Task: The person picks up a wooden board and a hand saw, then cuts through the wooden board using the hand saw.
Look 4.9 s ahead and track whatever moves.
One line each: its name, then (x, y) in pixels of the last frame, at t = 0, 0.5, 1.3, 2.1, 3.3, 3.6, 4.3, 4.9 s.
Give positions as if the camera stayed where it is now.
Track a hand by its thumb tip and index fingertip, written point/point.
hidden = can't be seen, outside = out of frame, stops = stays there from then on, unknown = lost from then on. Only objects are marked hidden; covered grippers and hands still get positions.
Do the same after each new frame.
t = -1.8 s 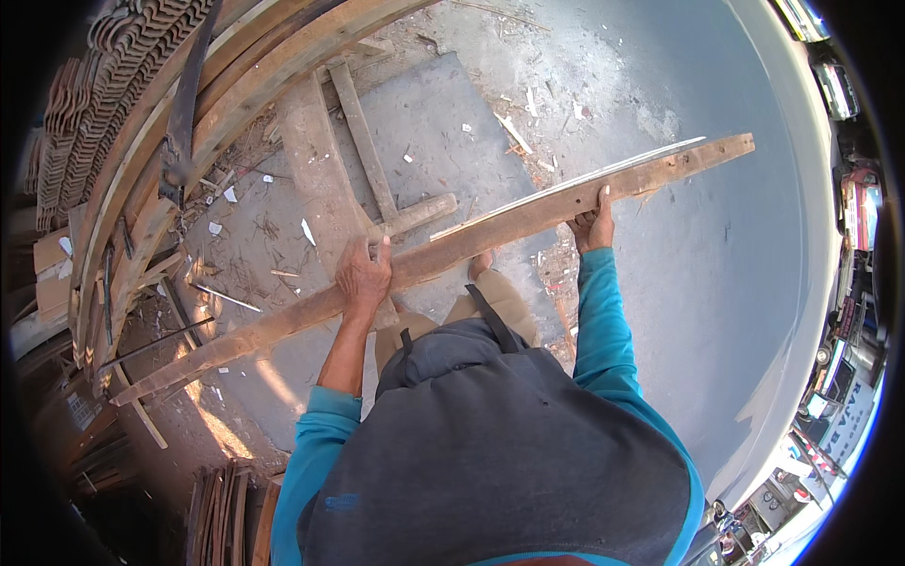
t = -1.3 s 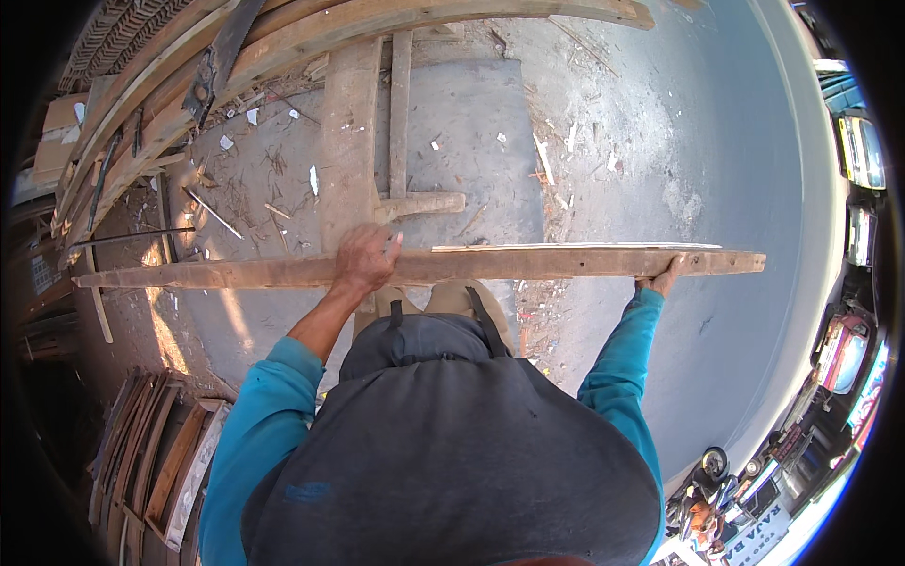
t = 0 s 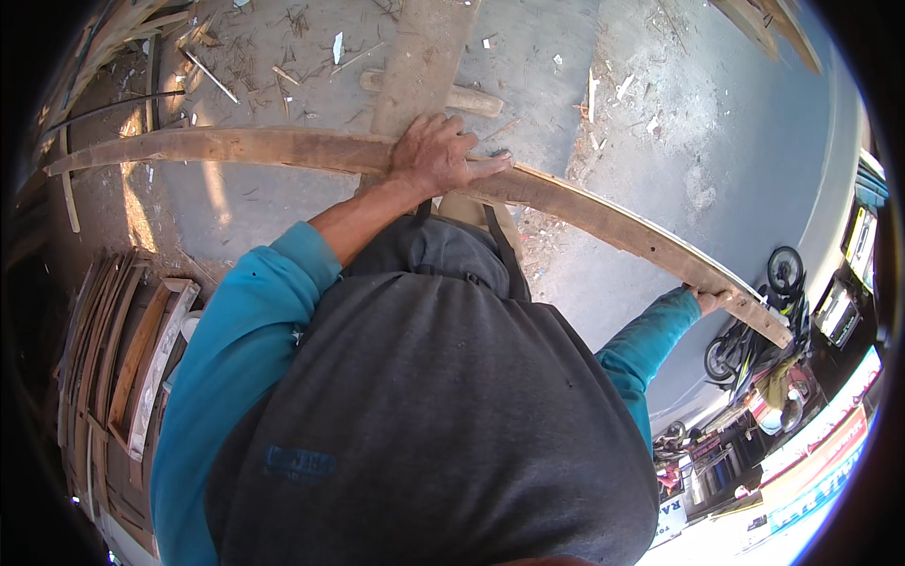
long reddish-brown wooden board: (389, 156) (402, 169) (246, 148) (246, 148) (246, 148) (135, 139) (165, 133) (168, 135)
thin pale wooden strip: (658, 228) (723, 295) (219, 98) (169, 101) hidden hidden hidden hidden
left hand: (495, 170)/(468, 148) (495, 163)/(470, 134) (306, 217)/(304, 212) (275, 249)/(278, 251) (148, 182)/(131, 174) (115, 154)/(101, 133) (149, 150)/(146, 129) (147, 157)/(139, 123)
right hand: (731, 296)/(727, 284) (761, 404)/(768, 377) (331, 127)/(321, 82) (281, 135)/(253, 91) (131, 119)/(131, 93) (197, 170)/(211, 146) outside outside

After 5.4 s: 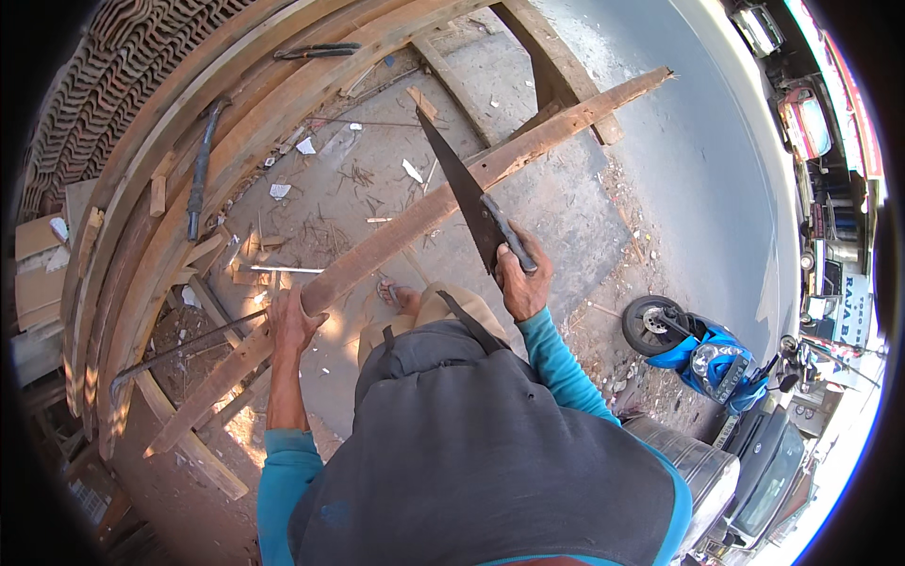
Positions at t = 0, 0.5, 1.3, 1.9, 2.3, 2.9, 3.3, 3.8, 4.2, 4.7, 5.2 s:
long reddish-brown wooden board: (382, 245) (334, 274) (386, 255) (329, 273) (355, 258) (362, 262) (335, 272) (353, 260) (355, 266) (367, 263) (358, 272)
hand saw: (474, 205) (417, 305) (425, 313) (422, 307) (400, 339) (413, 357) (391, 329) (398, 342) (395, 350) (370, 295) (370, 298)
left hand: (326, 318)/(301, 284) (343, 303)/(323, 271) (358, 261)/(339, 259) (367, 253)/(347, 255) (352, 255)/(335, 254) (354, 253)/(328, 263) (362, 254)/(346, 268) (363, 253)/(347, 264) (359, 258)/(339, 268) (345, 262)/(329, 278) (350, 261)/(331, 272)
right hand: (504, 249)/(509, 224) (462, 339)/(464, 310) (458, 363)/(455, 330) (466, 343)/(466, 313) (445, 372)/(447, 341) (443, 401)/(442, 365) (441, 357)/(435, 328) (447, 379)/(442, 347) (442, 384)/(437, 353) (389, 342)/(386, 302) (417, 354)/(412, 319)

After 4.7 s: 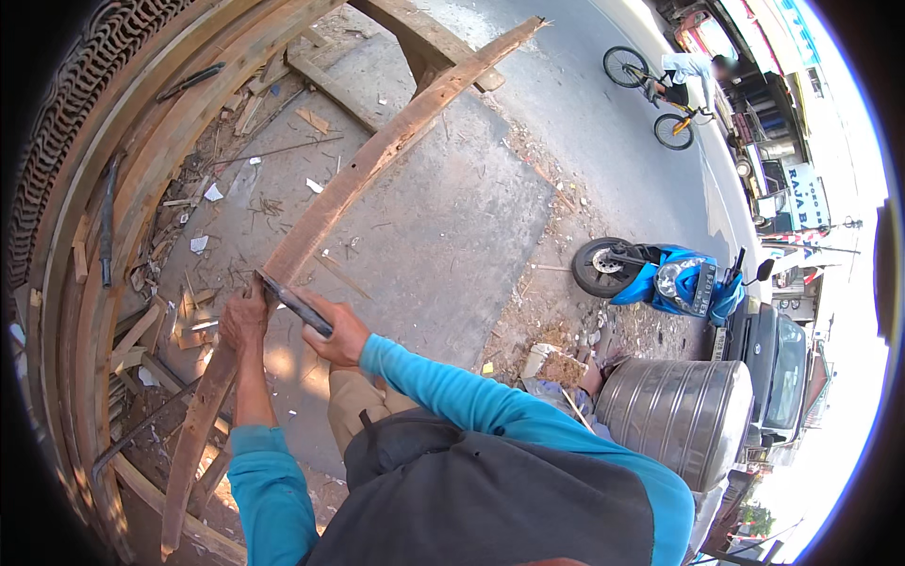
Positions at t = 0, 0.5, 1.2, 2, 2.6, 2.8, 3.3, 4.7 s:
long reddish-brown wooden board: (280, 269) (275, 281) (270, 282) (267, 297) (258, 296) (249, 291) (229, 294) (258, 303)
hand saw: (276, 287) (288, 288) (261, 228) (354, 335) (271, 252) (261, 244) (268, 223) (325, 281)
left hand: (260, 273)/(252, 297) (264, 270)/(252, 289) (282, 252)/(270, 278) (264, 268)/(258, 294) (279, 298)/(255, 268) (270, 293)/(262, 260) (253, 279)/(249, 275) (291, 294)/(255, 276)
right hand: (315, 342)/(301, 299) (348, 348)/(332, 311) (306, 264)/(296, 246) (416, 380)/(400, 356) (316, 282)/(306, 260) (310, 276)/(300, 248) (310, 227)/(307, 213) (393, 318)/(382, 287)

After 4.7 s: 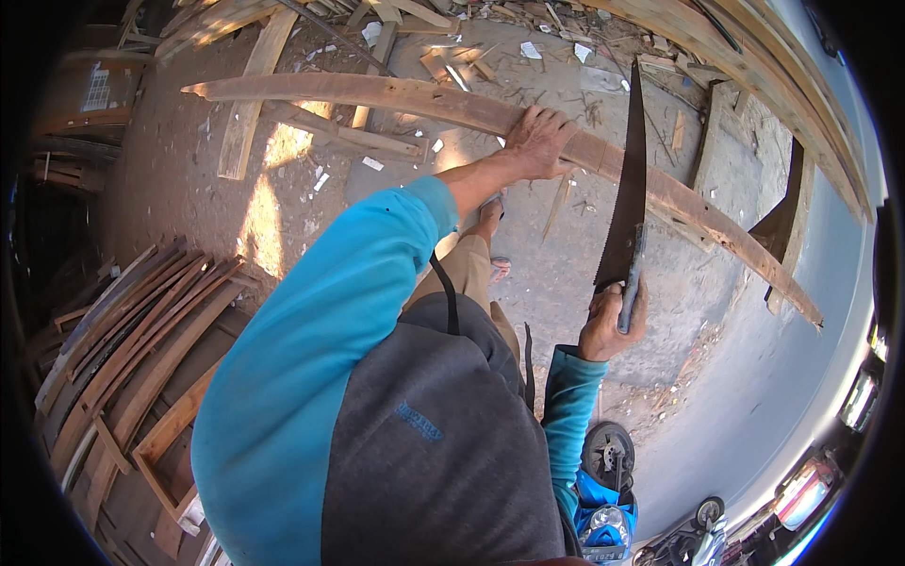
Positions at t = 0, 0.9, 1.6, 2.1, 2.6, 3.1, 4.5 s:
long reddish-brown wooden board: (549, 137) (530, 143) (548, 158) (546, 154) (577, 162) (576, 147) (615, 166)
hand saw: (628, 209) (658, 245) (647, 257) (646, 252) (644, 240) (680, 253) (638, 274)
left hand: (570, 170)/(575, 127) (572, 178)/(581, 148) (568, 192)/(575, 161) (568, 185)/(577, 154) (565, 179)/(576, 144) (557, 161)/(572, 122) (645, 171)/(622, 160)
right hand: (618, 288)/(639, 268) (634, 321)/(649, 309) (608, 339)/(630, 322) (609, 327)/(630, 308) (612, 302)/(637, 286) (640, 315)/(664, 306) (613, 348)/(636, 326)

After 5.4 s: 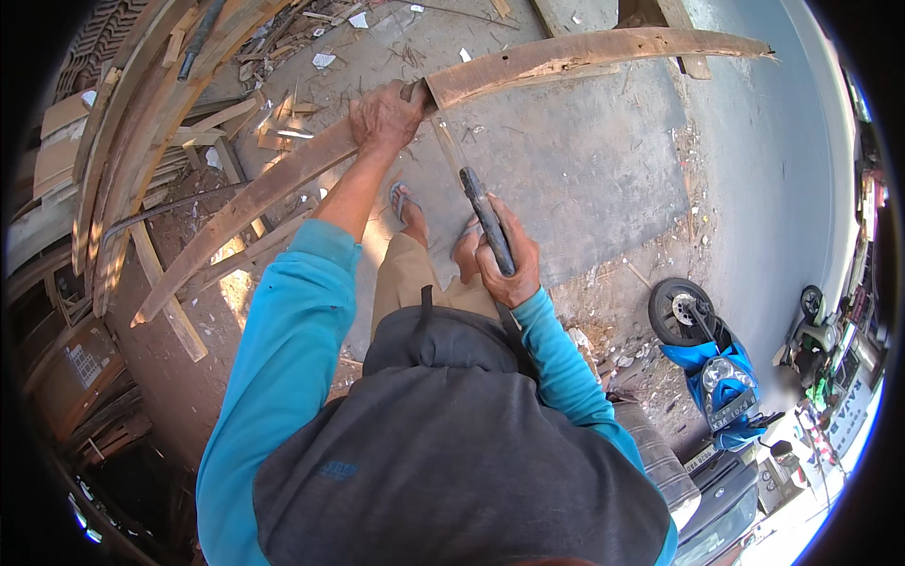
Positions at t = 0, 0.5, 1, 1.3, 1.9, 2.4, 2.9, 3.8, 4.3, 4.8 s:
hand saw: (457, 163) (447, 142) (444, 125) (431, 69) (432, 75) (442, 101) (447, 112) (425, 49) (422, 39) (438, 93)
left hand: (426, 88)/(404, 97) (417, 88)/(395, 98) (416, 91)/(399, 101) (429, 91)/(408, 99) (432, 87)/(413, 98) (425, 87)/(409, 98) (421, 77)/(406, 89) (420, 76)/(409, 86) (418, 76)/(410, 86) (410, 79)/(394, 97)
right hand: (485, 246)/(493, 196) (474, 228)/(482, 181) (463, 226)/(479, 170) (440, 126)/(447, 86) (461, 148)/(462, 109) (471, 170)/(472, 131) (482, 189)/(479, 151) (452, 116)/(451, 84) (442, 99)/(445, 70) (475, 171)/(475, 135)

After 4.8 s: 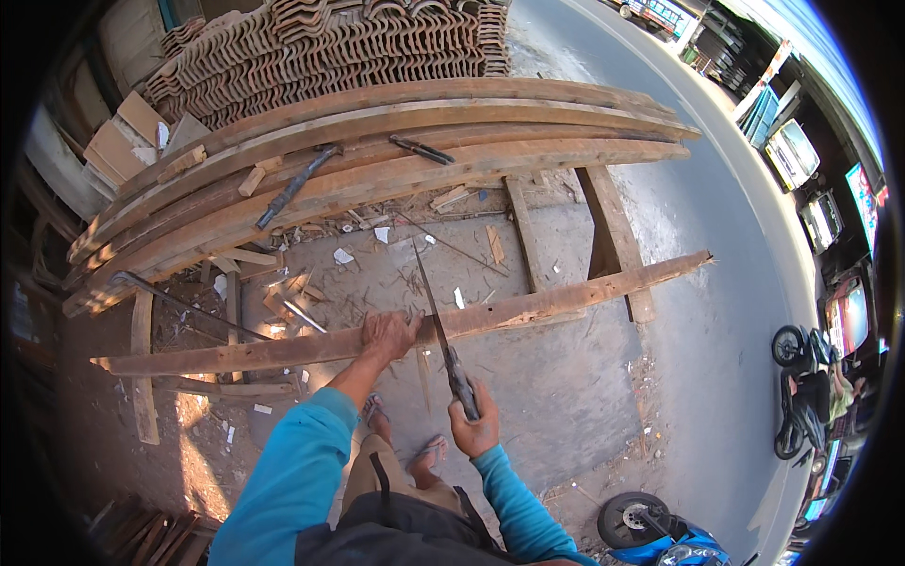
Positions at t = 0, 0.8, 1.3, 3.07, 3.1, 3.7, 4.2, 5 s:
hand saw: (443, 340) (450, 371) (462, 393) (443, 309) (441, 298) (452, 383) (434, 310) (452, 374)
left hand: (421, 317)/(403, 325) (418, 313)/(404, 326) (421, 311)/(406, 324) (407, 331)/(413, 309) (408, 327)/(414, 306) (407, 355)/(411, 333) (410, 358)/(413, 337) (410, 356)/(414, 328)
right hand: (456, 403)/(462, 377) (478, 436)/(478, 408) (486, 464)/(491, 437) (456, 368)/(462, 347) (452, 347)/(457, 327) (469, 445)/(477, 417) (449, 356)/(454, 329) (469, 430)/(477, 405)

